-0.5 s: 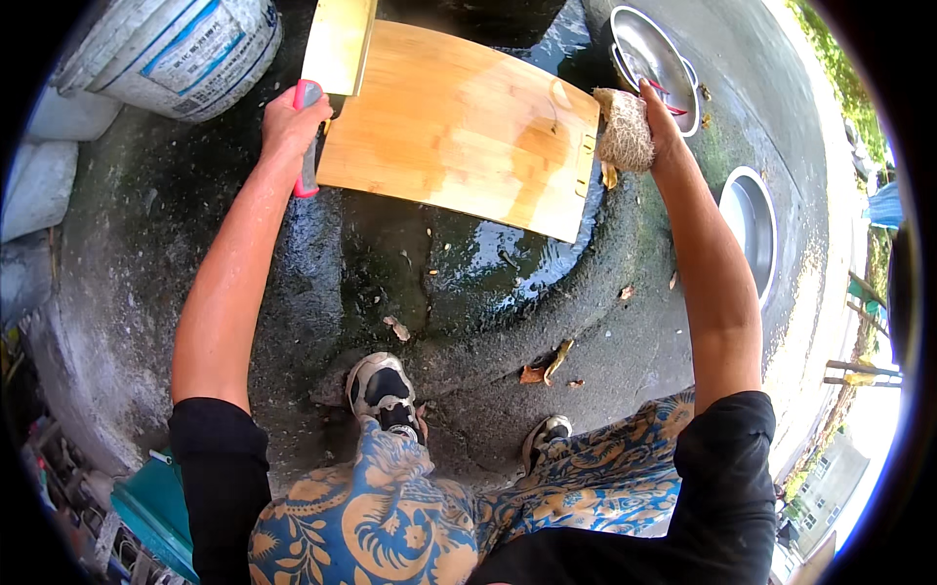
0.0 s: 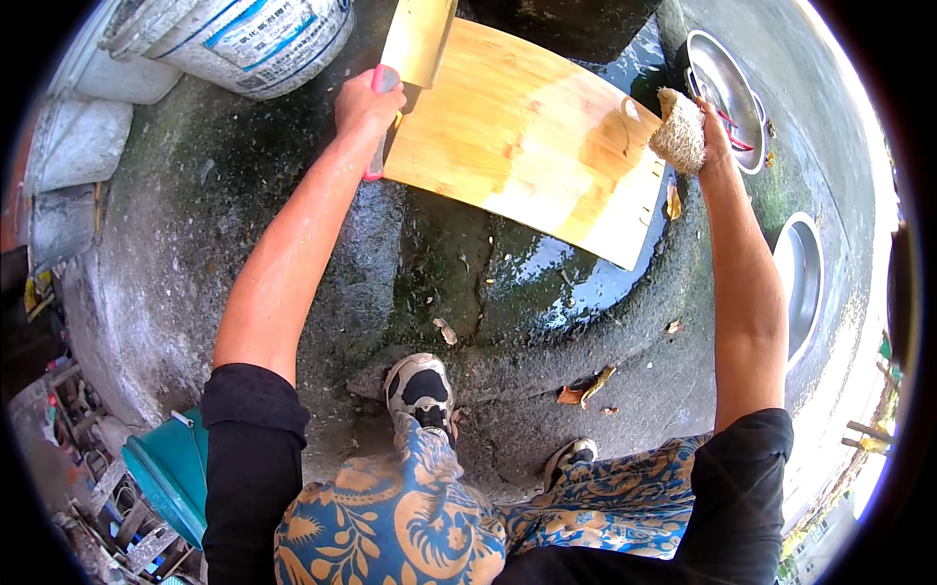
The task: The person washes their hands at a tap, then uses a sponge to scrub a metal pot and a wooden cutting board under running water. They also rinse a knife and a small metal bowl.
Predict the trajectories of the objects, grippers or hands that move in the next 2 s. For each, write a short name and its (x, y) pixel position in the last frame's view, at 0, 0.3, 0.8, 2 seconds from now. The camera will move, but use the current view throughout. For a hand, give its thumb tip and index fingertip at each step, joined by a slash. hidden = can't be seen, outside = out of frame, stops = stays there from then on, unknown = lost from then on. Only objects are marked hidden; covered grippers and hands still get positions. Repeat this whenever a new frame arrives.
cleaver with pink and grey handle: (411, 61) (417, 59) (441, 59) (444, 86)
beige loofah sponge: (678, 130) (682, 123) (687, 139) (735, 246)
metal pot with red chilies: (726, 99) (726, 99) (730, 109) (742, 144)
left hand: (401, 93)/(396, 83) (397, 90)/(392, 79) (401, 89)/(398, 75) (385, 121)/(383, 107)
right hand: (691, 95)/(672, 94) (696, 97)/(674, 86) (706, 110)/(688, 100) (750, 199)/(729, 197)

